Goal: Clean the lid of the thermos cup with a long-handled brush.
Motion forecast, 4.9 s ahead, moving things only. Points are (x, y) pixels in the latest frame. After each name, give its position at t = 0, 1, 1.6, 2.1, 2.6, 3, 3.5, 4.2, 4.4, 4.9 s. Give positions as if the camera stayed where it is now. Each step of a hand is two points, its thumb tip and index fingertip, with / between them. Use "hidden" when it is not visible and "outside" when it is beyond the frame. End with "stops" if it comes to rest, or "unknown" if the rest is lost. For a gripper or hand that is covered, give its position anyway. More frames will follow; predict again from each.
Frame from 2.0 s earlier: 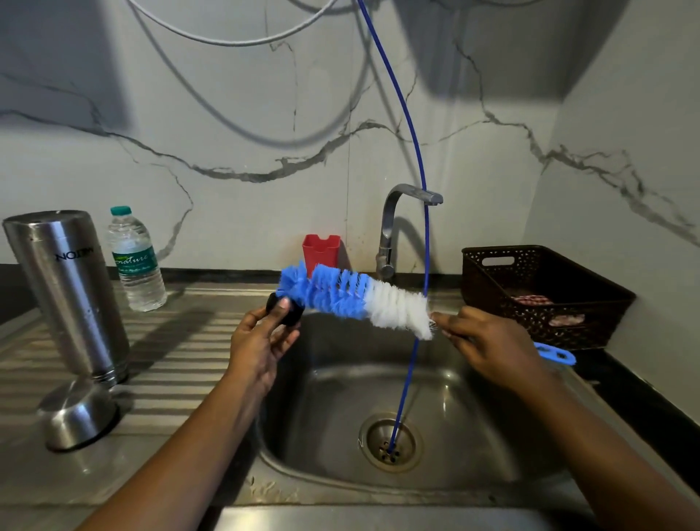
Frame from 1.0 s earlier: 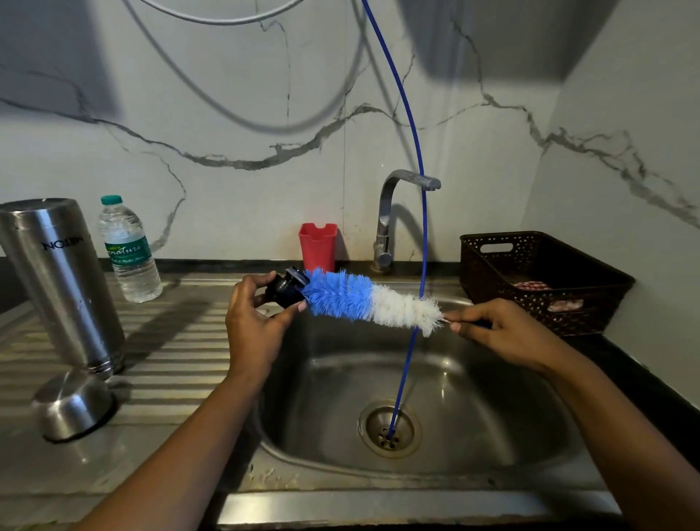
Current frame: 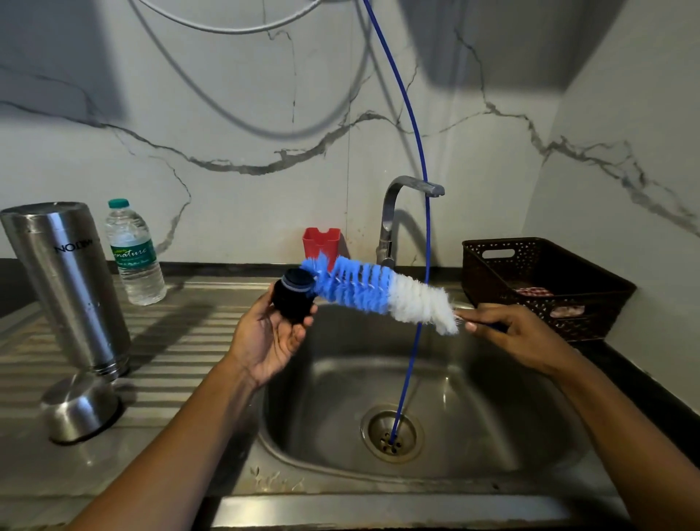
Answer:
blue and white bottle brush: (400, 296) (397, 293) (388, 292) (434, 271) (396, 294) (398, 297) (377, 291) (385, 292) (390, 291) (388, 308)
black thermos lid: (294, 294) (299, 304) (299, 302) (303, 292) (304, 297) (318, 305) (317, 301) (300, 291) (300, 284) (280, 279)
left hand: (287, 292)/(322, 299) (284, 293)/(311, 301) (283, 292)/(309, 297) (298, 293)/(309, 294) (308, 296)/(292, 290) (313, 309)/(302, 299) (311, 304)/(297, 305) (292, 291)/(298, 291) (294, 291)/(300, 291) (281, 294)/(257, 291)
right hand: (461, 323)/(446, 307) (464, 321)/(447, 306) (449, 330)/(434, 310) (488, 314)/(478, 298) (456, 321)/(443, 311) (462, 326)/(448, 319) (434, 326)/(422, 317) (440, 330)/(429, 324) (443, 329)/(434, 324) (442, 331)/(436, 346)

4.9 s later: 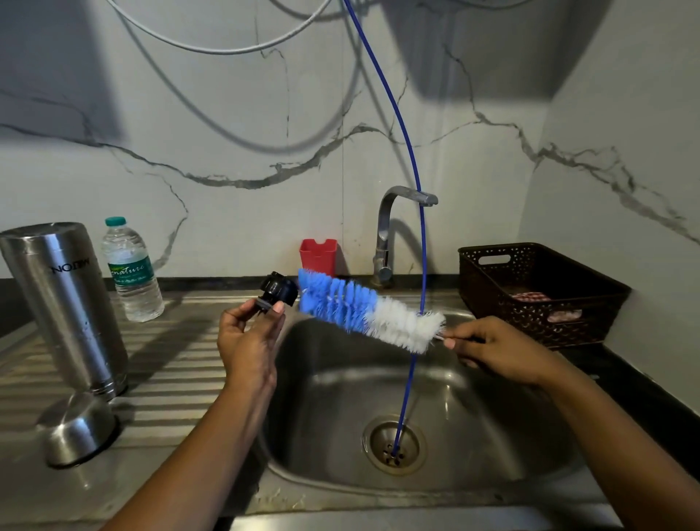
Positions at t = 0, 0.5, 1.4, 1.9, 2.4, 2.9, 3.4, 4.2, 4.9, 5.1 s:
blue and white bottle brush: (386, 319) (384, 326) (379, 327) (391, 315) (402, 323) (393, 303) (385, 318) (382, 305) (378, 303) (389, 307)
black thermos lid: (278, 292) (274, 291) (297, 290) (315, 299) (300, 312) (306, 303) (292, 301) (298, 300) (297, 303) (281, 297)
left hand: (279, 307)/(254, 304) (278, 305)/(252, 305) (294, 308)/(276, 303) (298, 303)/(310, 303) (291, 306)/(315, 308) (285, 301)/(302, 306) (276, 302)/(289, 304) (287, 306)/(281, 305) (286, 307)/(283, 307) (271, 304)/(267, 306)
right hand: (440, 340)/(435, 356) (441, 342)/(424, 348) (434, 351)/(415, 363) (450, 346)/(431, 353) (461, 345)/(446, 357) (445, 335)/(428, 329) (434, 346)/(423, 344) (438, 339)/(425, 332) (434, 336)/(424, 325) (446, 337)/(434, 325)

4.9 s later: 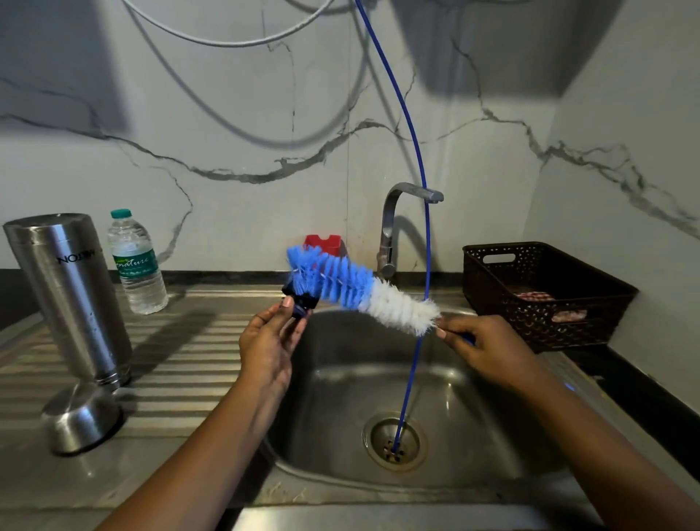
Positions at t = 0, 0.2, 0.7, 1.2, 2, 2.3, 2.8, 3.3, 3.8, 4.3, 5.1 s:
blue and white bottle brush: (382, 300) (392, 304) (376, 320) (384, 308) (417, 254) (391, 260) (384, 280) (375, 281) (388, 273) (397, 318) (382, 325)
black thermos lid: (301, 298) (285, 292) (297, 281) (323, 287) (346, 305) (365, 321) (374, 339) (369, 347) (353, 336) (305, 320) (317, 324)
left hand: (290, 302)/(286, 302) (274, 299)/(271, 301) (292, 299)/(275, 288) (307, 296)/(311, 296) (334, 327)/(333, 297) (354, 342)/(353, 309) (388, 365)/(354, 331) (391, 375)/(378, 323) (370, 362)/(353, 318) (328, 329)/(301, 310) (340, 335)/(313, 311)
right hand: (438, 333)/(427, 322) (449, 335)/(438, 322) (429, 342)/(420, 350) (436, 336)/(418, 334) (427, 309)/(417, 320) (393, 320)/(386, 322) (390, 327)/(388, 337) (383, 331)/(388, 349) (404, 315)/(408, 337) (454, 353)/(428, 314) (429, 358)/(404, 317)

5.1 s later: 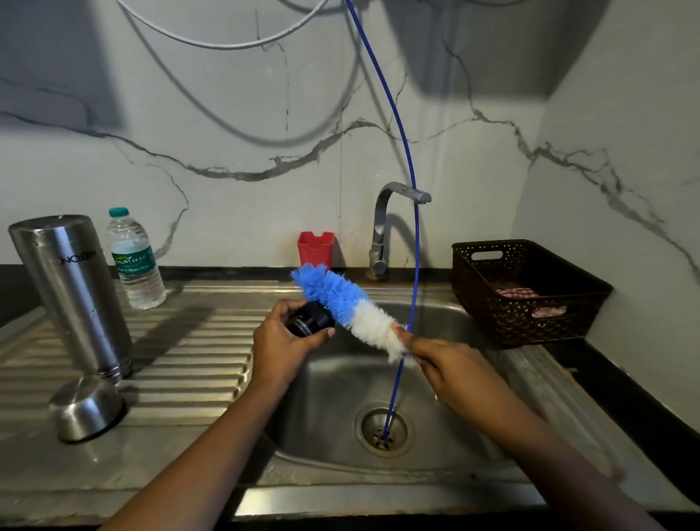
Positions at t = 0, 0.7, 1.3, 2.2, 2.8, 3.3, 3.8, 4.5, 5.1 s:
blue and white bottle brush: (370, 321) (390, 325) (382, 338) (374, 322) (369, 323) (386, 318) (359, 341) (382, 312) (401, 300)
black thermos lid: (310, 320) (300, 314) (305, 317) (307, 319) (314, 322) (284, 308) (278, 304) (289, 314) (312, 323)
left hand: (331, 330)/(305, 307) (321, 327)/(298, 304) (327, 331)/(302, 306) (329, 331)/(304, 305) (336, 338)/(311, 310) (296, 303)/(291, 298) (295, 311)/(275, 293) (308, 326)/(287, 296) (301, 338)/(323, 315)
right hand: (413, 352)/(390, 314) (440, 369)/(418, 328) (433, 364)/(403, 324) (425, 353)/(406, 308) (418, 359)/(393, 316) (428, 342)/(410, 328) (405, 363)/(384, 354) (422, 339)/(403, 332) (436, 329)/(419, 315)

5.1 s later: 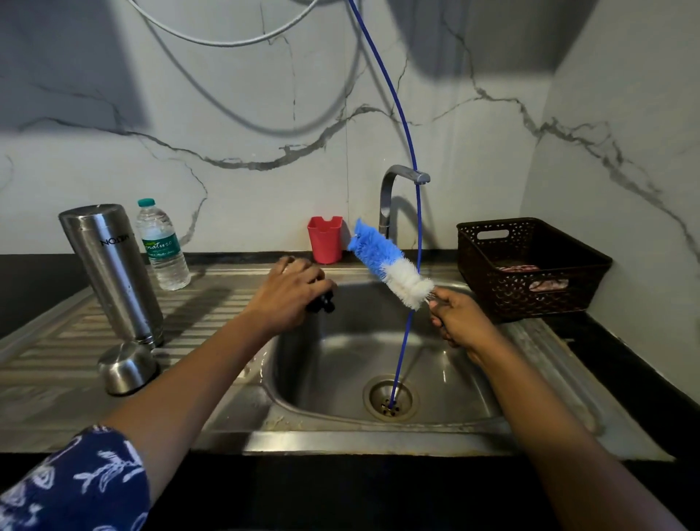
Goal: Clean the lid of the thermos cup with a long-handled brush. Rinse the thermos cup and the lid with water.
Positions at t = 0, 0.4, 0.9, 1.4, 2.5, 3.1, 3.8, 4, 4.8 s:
blue and white bottle brush: (400, 276) (404, 277) (394, 284) (383, 295) (350, 168) (333, 197) stops
black thermos lid: (319, 299) (328, 290) (198, 319) (152, 382) stops
left hand: (308, 312)/(328, 291) (322, 296)/(332, 278) (218, 337)/(202, 305) (162, 411)/(168, 362) (272, 306)/(267, 299) stops
right hand: (433, 302)/(418, 290) (435, 302)/(423, 290) (425, 308)/(414, 296) (411, 321)/(407, 305) (368, 132)/(365, 134) (333, 165)/(330, 163) (329, 153)/(310, 150) (339, 203)/(332, 185) (380, 264)/(370, 234)

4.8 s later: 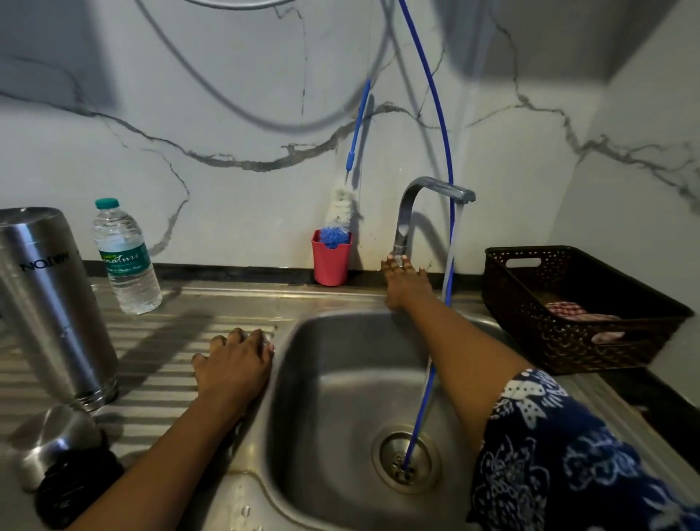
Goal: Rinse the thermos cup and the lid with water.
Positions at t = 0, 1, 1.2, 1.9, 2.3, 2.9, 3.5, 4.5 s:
stainless steel thermos body: (51, 307) (38, 311) (40, 301) (417, 288) (433, 301) (441, 290) (410, 298) (404, 301)
left hand: (269, 342)/(261, 331) (59, 391)/(44, 347) (62, 367)/(52, 328) (371, 324)/(364, 310) (370, 335)/(374, 324) (382, 327)/(386, 323) (352, 325)/(353, 319) (350, 321)/(364, 332)
right hand: (396, 292)/(385, 255) outside/(41, 193) outside/(53, 188) (460, 259)/(474, 255) (468, 281)/(484, 273) (478, 264)/(490, 256) (450, 271)/(459, 265) (446, 268)/(455, 259)

